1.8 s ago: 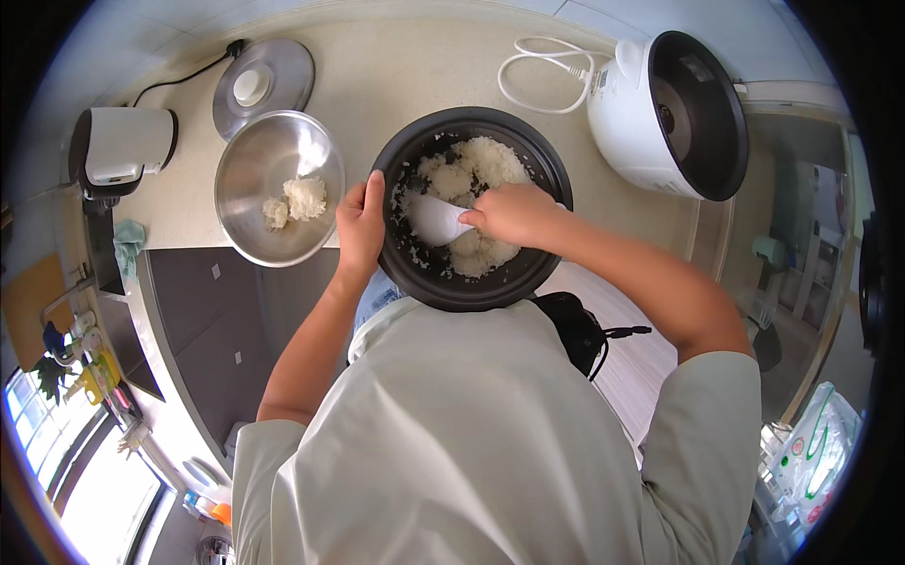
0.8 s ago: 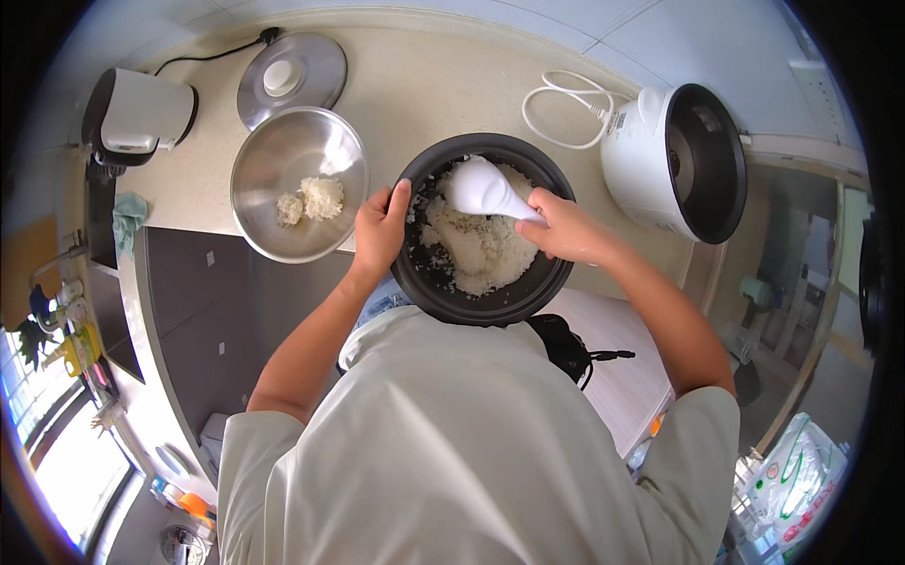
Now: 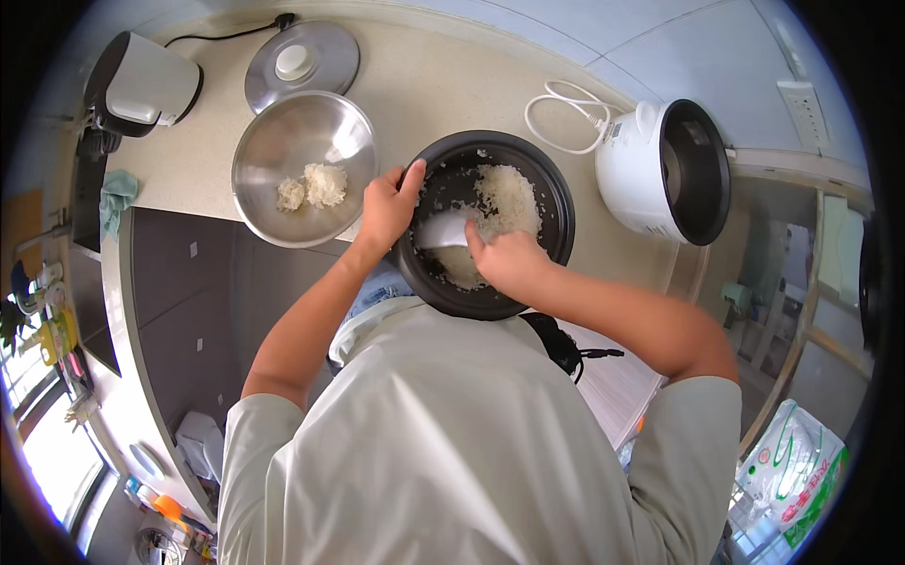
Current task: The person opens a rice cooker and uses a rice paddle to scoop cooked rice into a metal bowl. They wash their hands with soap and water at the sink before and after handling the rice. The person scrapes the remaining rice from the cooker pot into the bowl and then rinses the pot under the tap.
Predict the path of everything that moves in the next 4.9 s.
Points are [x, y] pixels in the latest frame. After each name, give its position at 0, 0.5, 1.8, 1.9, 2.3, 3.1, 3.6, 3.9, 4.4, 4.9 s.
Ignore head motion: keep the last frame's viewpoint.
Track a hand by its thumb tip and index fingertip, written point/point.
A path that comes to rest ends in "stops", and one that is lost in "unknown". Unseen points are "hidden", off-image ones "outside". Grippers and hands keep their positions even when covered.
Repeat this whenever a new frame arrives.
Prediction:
black rice cooker inner pot: [485, 225] [483, 225] [482, 220] [485, 220] [491, 220] [495, 224] [485, 195] [487, 195] [482, 210] [485, 215]
white rice paddle: [460, 229] [507, 208] [507, 225] [493, 207] [325, 134] [378, 130] [540, 183] [530, 170] [536, 202] [527, 254]
left hand: [421, 164]/[411, 194] [415, 172]/[410, 194] [399, 187]/[411, 194] [400, 193]/[413, 189] [415, 197]/[430, 188] [432, 232]/[439, 235] [429, 189]/[415, 177] [427, 168]/[418, 185] [446, 138]/[436, 146] [446, 151]/[437, 161]
right hand: [502, 255]/[480, 219] [546, 230]/[536, 211] [521, 239]/[519, 254] [509, 220]/[507, 237] [364, 157]/[359, 138] [401, 155]/[411, 160] [575, 218]/[574, 203] [570, 197]/[554, 168] [578, 218]/[569, 206] [552, 264]/[568, 271]

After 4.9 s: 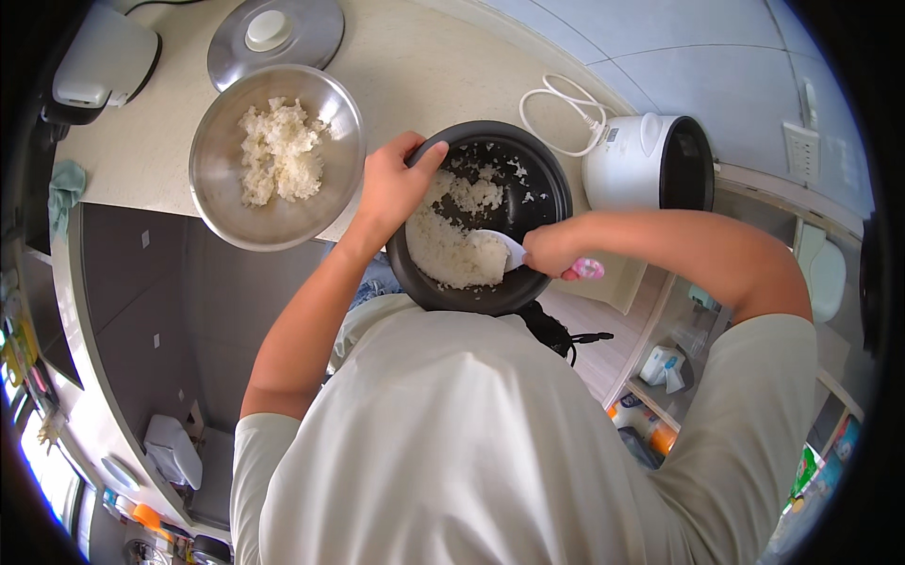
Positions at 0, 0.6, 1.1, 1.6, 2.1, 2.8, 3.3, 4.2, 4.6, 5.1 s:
black rice cooker inner pot: [479, 218] [479, 216] [476, 213] [470, 204] [515, 185] [201, 212] [68, 308] [125, 252] [187, 210] [197, 202]
white rice paddle: [513, 254] [480, 263] [463, 250] [451, 222] [490, 201] [363, 225] [309, 145] [431, 88] [306, 162] [214, 147]
left hand: [443, 145]/[428, 154] [433, 146]/[418, 160] [418, 143]/[412, 161] [395, 145]/[394, 166] [409, 125]/[415, 161] [70, 274]/[114, 289] [43, 376]/[50, 362] [74, 311]/[86, 300] [117, 250]/[131, 251] [137, 244]/[153, 244]
right hand: [539, 265]/[555, 274] [489, 278]/[500, 286] [468, 267]/[476, 276] [455, 232]/[460, 248] [496, 214]/[506, 233] [384, 240]/[410, 253] [322, 156]/[340, 168] [460, 144]/[470, 132] [327, 197]/[322, 194] [248, 177]/[243, 148]

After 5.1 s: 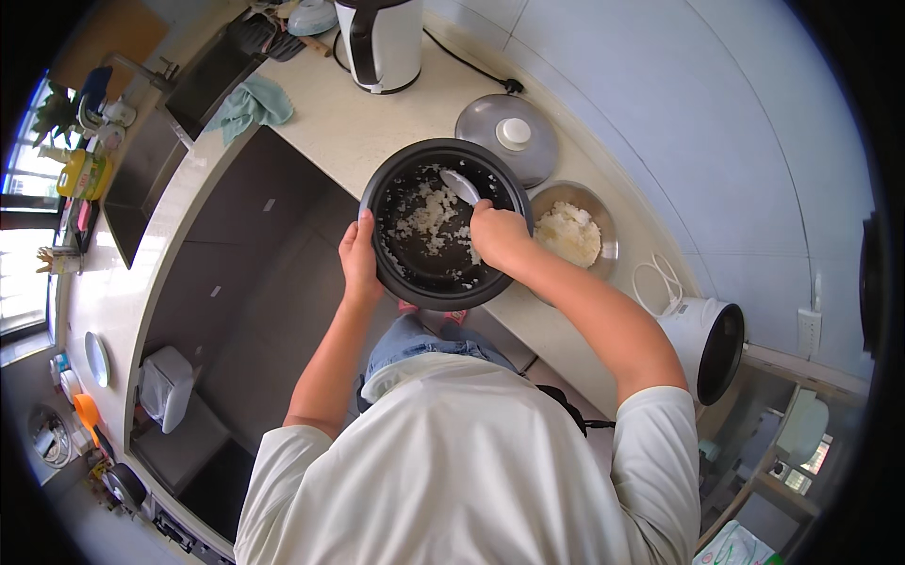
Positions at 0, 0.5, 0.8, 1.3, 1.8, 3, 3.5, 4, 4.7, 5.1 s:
white rice paddle: [470, 195] [432, 245] [457, 182] [432, 215] [441, 231] [462, 175] [452, 225] [476, 247] [485, 202] [487, 197]
left hand: [364, 211]/[377, 222] [367, 214]/[377, 225] [368, 199]/[381, 201] [367, 185]/[372, 180] [378, 165]/[387, 176] [388, 163]/[395, 185] stops
right hand: [485, 233]/[489, 212] [465, 271]/[463, 250] [469, 214]/[470, 188] [449, 230]/[446, 208] [457, 243]/[450, 219] [476, 203]/[478, 191] [487, 241]/[477, 221] [505, 246]/[499, 235] [514, 209]/[506, 198] [514, 213]/[514, 207]

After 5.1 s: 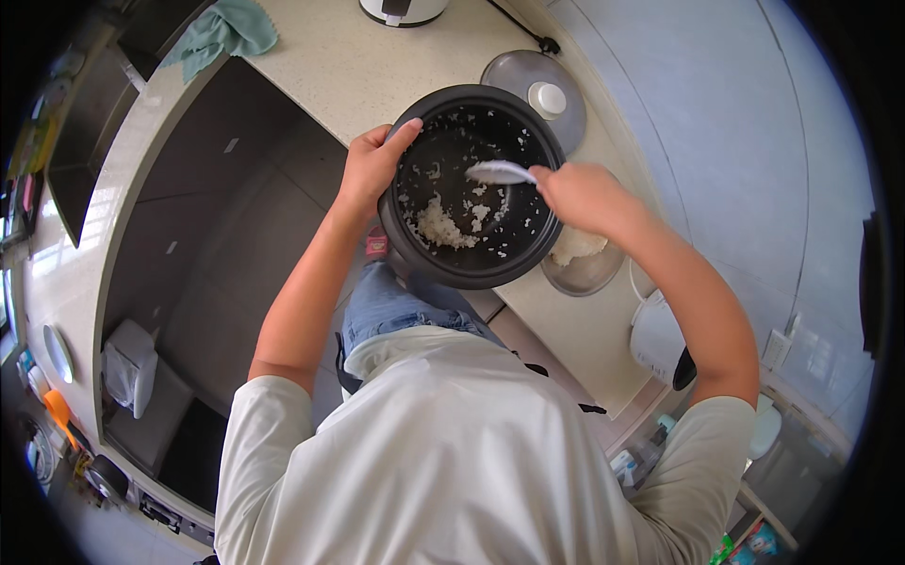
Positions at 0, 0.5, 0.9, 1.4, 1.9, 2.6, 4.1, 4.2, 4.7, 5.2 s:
black rice cooker inner pot: [471, 186] [470, 187] [472, 191] [469, 158] [478, 145] [487, 171] [488, 154] [491, 160] [503, 176] [455, 188]
white rice paddle: [516, 174] [511, 185] [468, 241] [475, 140] [453, 195] [464, 175] [407, 229] [412, 232] [527, 244] [607, 244]
left hand: [415, 123]/[416, 147] [421, 134]/[419, 142] [410, 148]/[408, 145] [351, 185]/[351, 151] [332, 210]/[324, 167] [326, 243]/[308, 212] [361, 207]/[353, 179] [362, 197]/[367, 185] [353, 166]/[390, 174] [339, 185]/[349, 176]
right hand: [546, 198]/[543, 189] [545, 186]/[546, 187] [495, 266]/[498, 281] [511, 222]/[510, 165] [499, 230]/[493, 182] [515, 231]/[509, 184] [420, 253]/[413, 274] [419, 244]/[411, 274] [544, 261]/[522, 270] [603, 280]/[613, 263]

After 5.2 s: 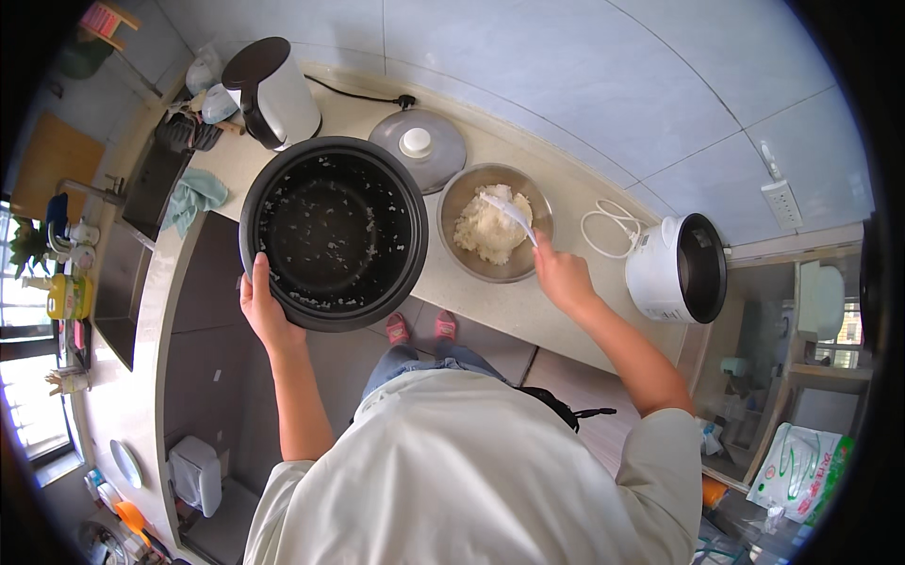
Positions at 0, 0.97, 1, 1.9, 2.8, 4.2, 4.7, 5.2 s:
black rice cooker inner pot: [334, 233] [322, 255] [320, 256] [325, 359] [332, 355] [315, 332] [307, 329] [276, 319]
white rice paddle: [520, 219] [542, 236] [533, 234] [309, 324] [320, 341] [319, 345] [318, 354] [305, 313]
left hand: [260, 257]/[265, 251] [258, 275]/[260, 268] [257, 271]/[260, 265] [307, 271]/[315, 284] [322, 264]/[323, 278] [266, 289]/[273, 279] [255, 363]/[250, 343] [253, 368]/[248, 354]
right hand: [536, 251]/[538, 232] [549, 243]/[538, 251] [544, 242]/[534, 250] [343, 334]/[327, 319] [364, 352]/[332, 337] [358, 349]/[332, 339] [349, 348]/[336, 347] [343, 264]/[341, 262]

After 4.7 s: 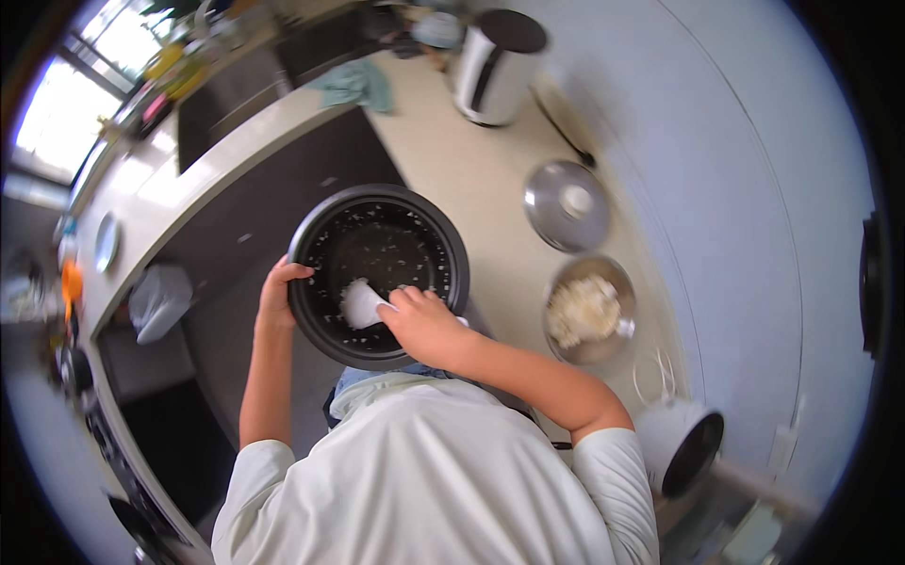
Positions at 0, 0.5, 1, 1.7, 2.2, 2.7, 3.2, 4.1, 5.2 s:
black rice cooker inner pot: [378, 277] [349, 243] [355, 243] [356, 248] [355, 251] [319, 278] [271, 359] [230, 422] [223, 444]
white rice paddle: [373, 307] [377, 258] [378, 260] [382, 267] [383, 268] [331, 282] [275, 335] [216, 442] [197, 463]
left hand: [309, 270]/[316, 249] [298, 269]/[302, 254] [287, 259]/[301, 238] [296, 268]/[300, 253] [297, 264]/[301, 259] [267, 293]/[271, 286] [210, 365]/[226, 353] [191, 432]/[194, 420] [186, 453]/[190, 440]
right hand: [404, 322]/[393, 313] [447, 247]/[446, 245] [493, 131]/[489, 133] [488, 109]/[489, 106] [499, 107]/[501, 104] [415, 238]/[408, 233] [312, 354]/[293, 337] [235, 449]/[220, 434] [226, 474]/[203, 463]

